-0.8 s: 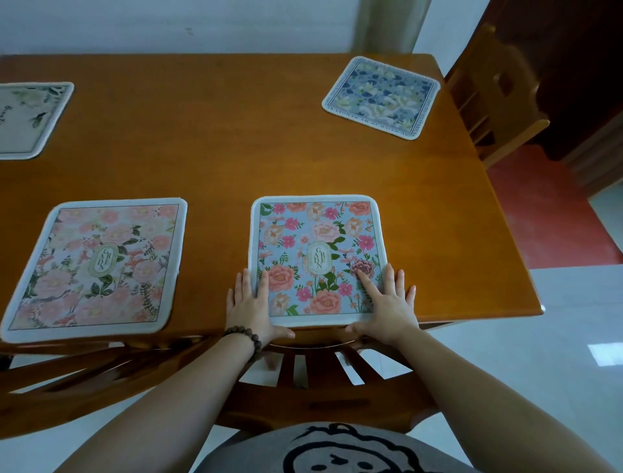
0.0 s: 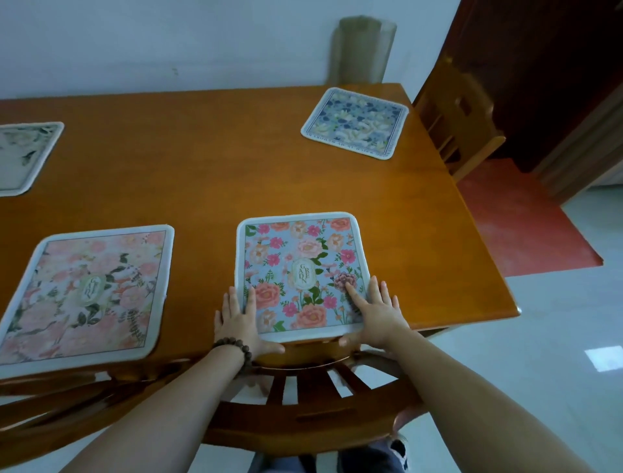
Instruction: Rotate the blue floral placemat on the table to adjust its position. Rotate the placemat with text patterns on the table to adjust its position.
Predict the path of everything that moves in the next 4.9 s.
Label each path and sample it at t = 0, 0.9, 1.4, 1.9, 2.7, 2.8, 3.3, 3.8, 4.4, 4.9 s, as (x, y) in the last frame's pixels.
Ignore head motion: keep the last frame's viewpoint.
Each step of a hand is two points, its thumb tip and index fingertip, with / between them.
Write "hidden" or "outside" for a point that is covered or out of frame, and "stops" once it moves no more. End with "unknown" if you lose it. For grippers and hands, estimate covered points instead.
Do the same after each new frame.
blue floral placemat with text border: (354, 122) (354, 122) (354, 122) (354, 122) (354, 122) (354, 122) (360, 124) (354, 132) (351, 143) (360, 156)
left hand: (287, 347)/(249, 285) (529, 250)/(488, 218) (528, 156)/(496, 138) (488, 115)/(456, 111) (463, 110)/(444, 121) (453, 111)/(435, 122) (390, 123)/(369, 137) (369, 129)/(346, 139) (385, 136)/(365, 147) (425, 148)/(401, 153)
right hand: (335, 340)/(348, 280) (580, 264)/(587, 229) (566, 155)/(566, 128) (515, 97)/(503, 79) (455, 77)/(435, 68) (445, 81)/(425, 73) (391, 100)/(374, 92) (380, 105)/(366, 88) (361, 113)/(341, 100) (346, 127)/(323, 124)

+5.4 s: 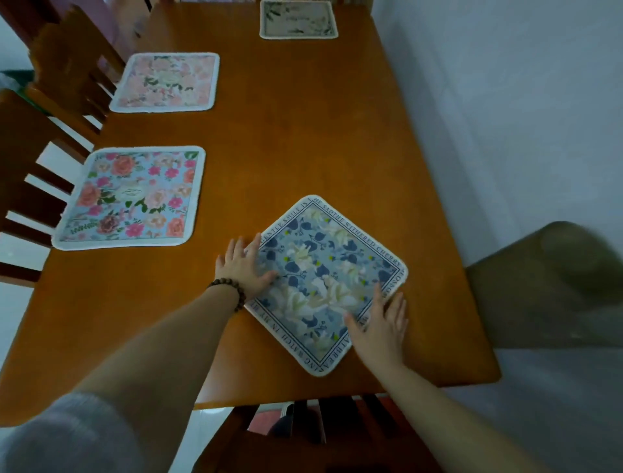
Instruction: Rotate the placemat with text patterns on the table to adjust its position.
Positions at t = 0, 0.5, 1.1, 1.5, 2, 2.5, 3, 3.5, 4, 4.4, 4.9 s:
blue floral placemat with text border: (318, 280) (332, 277) (332, 275) (333, 293) (331, 296) (330, 305) (331, 308) stops
left hand: (278, 268)/(259, 233) (294, 318)/(277, 277) (306, 336)/(259, 293) (297, 400)/(258, 320) (294, 410)/(253, 323) (296, 406)/(254, 337) (308, 312)/(262, 271) (308, 317)/(273, 278) (314, 323)/(275, 282) (317, 414)/(307, 326) (318, 404)/(307, 325)
right hand: (345, 310)/(380, 281) (369, 284)/(386, 252) (372, 325)/(399, 284) (373, 367)/(392, 309) (384, 395)/(416, 319) (383, 396)/(414, 323) (354, 301)/(383, 256) (350, 309)/(369, 271) (345, 305)/(360, 261) (363, 407)/(356, 325) (370, 401)/(355, 327)

